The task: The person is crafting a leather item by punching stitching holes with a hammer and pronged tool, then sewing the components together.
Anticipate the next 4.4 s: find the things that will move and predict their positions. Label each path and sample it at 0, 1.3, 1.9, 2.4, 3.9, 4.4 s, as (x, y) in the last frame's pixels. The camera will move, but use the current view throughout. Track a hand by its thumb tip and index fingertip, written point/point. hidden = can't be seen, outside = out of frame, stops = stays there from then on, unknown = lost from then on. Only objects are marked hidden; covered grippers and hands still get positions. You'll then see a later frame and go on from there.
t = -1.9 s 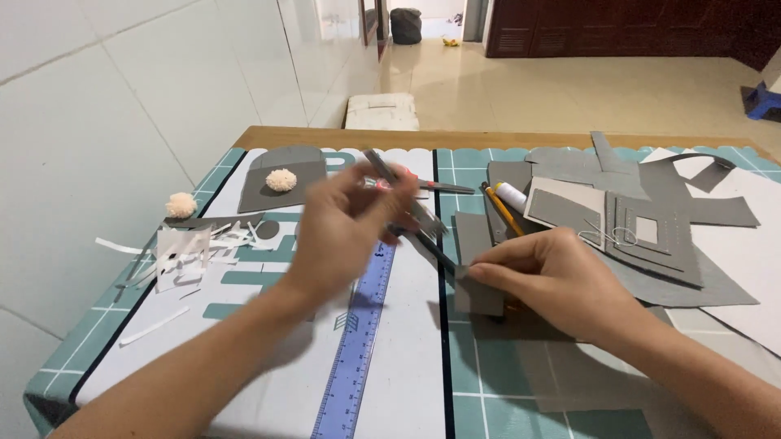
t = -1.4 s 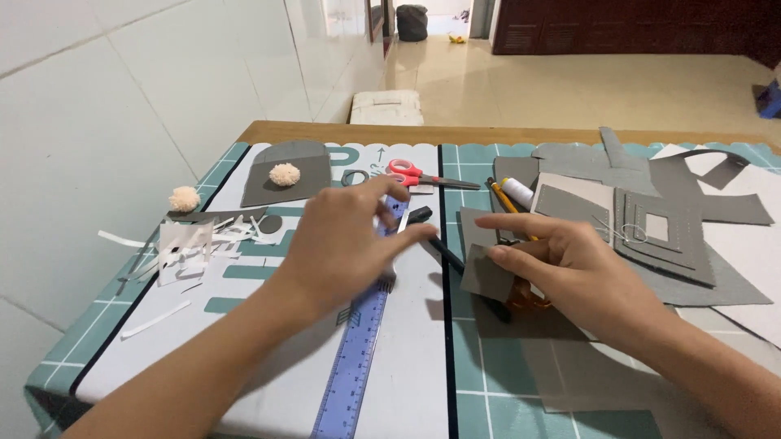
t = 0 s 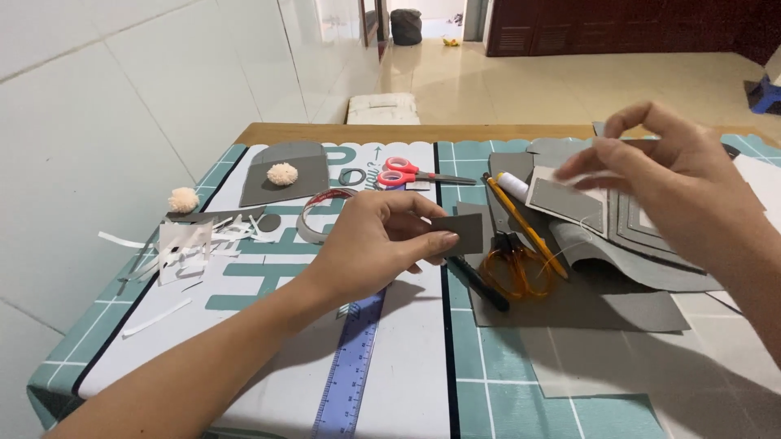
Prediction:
small gray leather square: (458, 234) (473, 254) (473, 237) (474, 246) (464, 280) (457, 257)
sewing needle with white thread: (586, 152) (478, 242) (475, 240) (472, 247) hidden (508, 234)
left hand: (455, 241)/(450, 228) (470, 254)/(466, 250) (455, 248)/(463, 239) (456, 258)/(466, 248) (469, 260)/(469, 264) (460, 241)/(461, 242)
right hand: (597, 145)/(599, 157) (488, 251)/(490, 273) (485, 245)/(487, 271) (481, 250)/(489, 277) (672, 133)/(653, 127) (509, 226)/(511, 245)

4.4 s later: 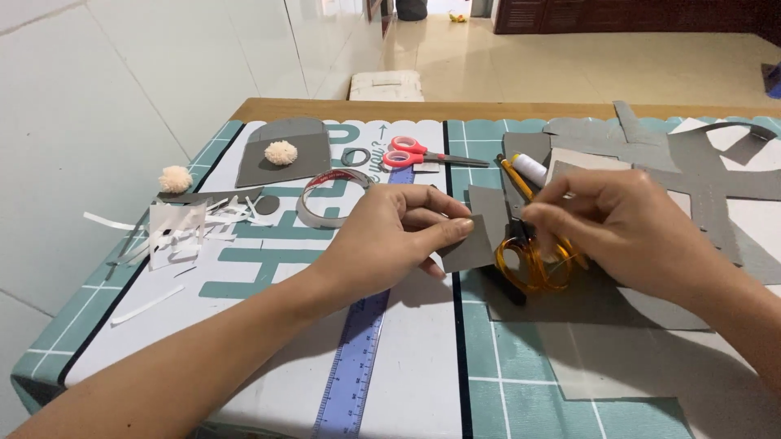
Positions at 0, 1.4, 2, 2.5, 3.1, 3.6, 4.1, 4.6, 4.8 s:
small gray leather square: (466, 244) (472, 251) (470, 251) (469, 252) (482, 250) (488, 235) (501, 272) (415, 164) (439, 199)
sewing needle with white thread: (522, 219) (492, 237) (490, 239) (491, 240) (495, 228) (496, 238) (556, 194) (687, 106) (588, 161)
left hand: (470, 227)/(470, 227) (477, 231)/(479, 225) (476, 233)/(483, 225) (475, 234)/(483, 226) (480, 237)/(490, 229) (481, 241)/(493, 228) (492, 264)/(499, 261) (411, 149)/(409, 152) (441, 183)/(440, 183)
right hand: (524, 210)/(524, 231) (500, 237)/(504, 285) (499, 242)/(517, 292) (499, 242)/(521, 292) (501, 227)/(517, 279) (504, 219)/(482, 235) (594, 146)/(586, 166) (686, 126)/(699, 105) (594, 149)/(594, 156)

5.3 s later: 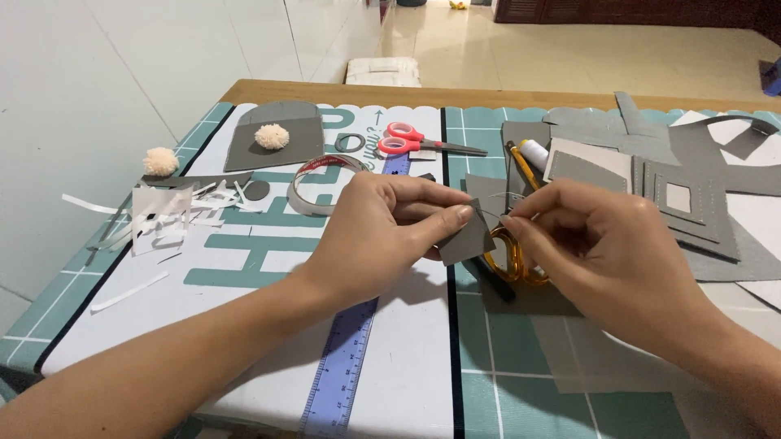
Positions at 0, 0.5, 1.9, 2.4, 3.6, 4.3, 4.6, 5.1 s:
small gray leather square: (465, 233) (464, 230) (488, 218) (503, 224) (474, 227) (464, 217) (466, 220) (467, 224)
sewing needle with white thread: (495, 217) (497, 221) (501, 218) (520, 231) (686, 133) (498, 203) (494, 211) (492, 215)
left hand: (469, 214)/(475, 205) (470, 219)/(475, 205) (481, 224)/(483, 213) (487, 223)/(488, 226) (478, 213)/(475, 212) (465, 199)/(464, 196) (469, 203)/(467, 203) (472, 206)/(470, 209)
right hand: (509, 227)/(512, 241) (510, 231)/(509, 243) (504, 213)/(489, 229) (516, 200)/(509, 223) (699, 109)/(704, 112) (522, 212)/(513, 210) (517, 224)/(512, 225) (514, 227)/(510, 228)

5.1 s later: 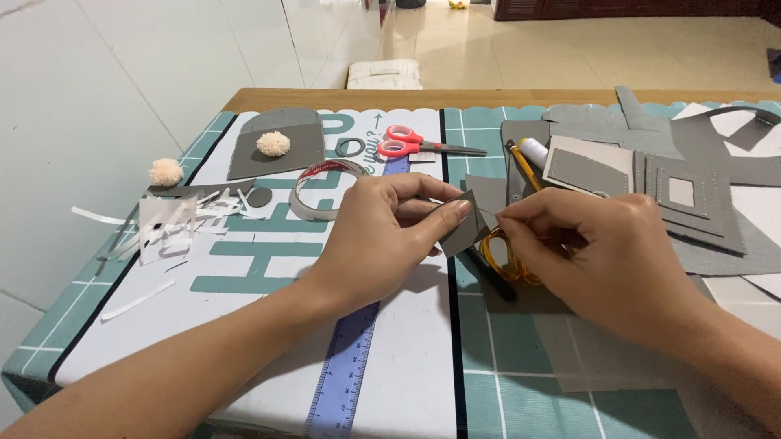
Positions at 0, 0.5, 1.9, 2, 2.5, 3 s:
small gray leather square: (463, 224) (485, 217) (441, 175) (409, 142) (454, 211) (459, 218)
sewing needle with white thread: (488, 215) (489, 216) (661, 120) (670, 97) (492, 199) (486, 207)
left hand: (466, 207)/(465, 210) (479, 230)/(488, 211) (428, 164)/(434, 163) (400, 133)/(411, 134) (457, 195)/(459, 194) (462, 204)/(465, 201)
right hand: (510, 226)/(506, 228) (506, 225)/(500, 234) (667, 137)/(670, 107) (676, 113)/(666, 85) (507, 210)/(497, 211) (506, 217)/(493, 223)

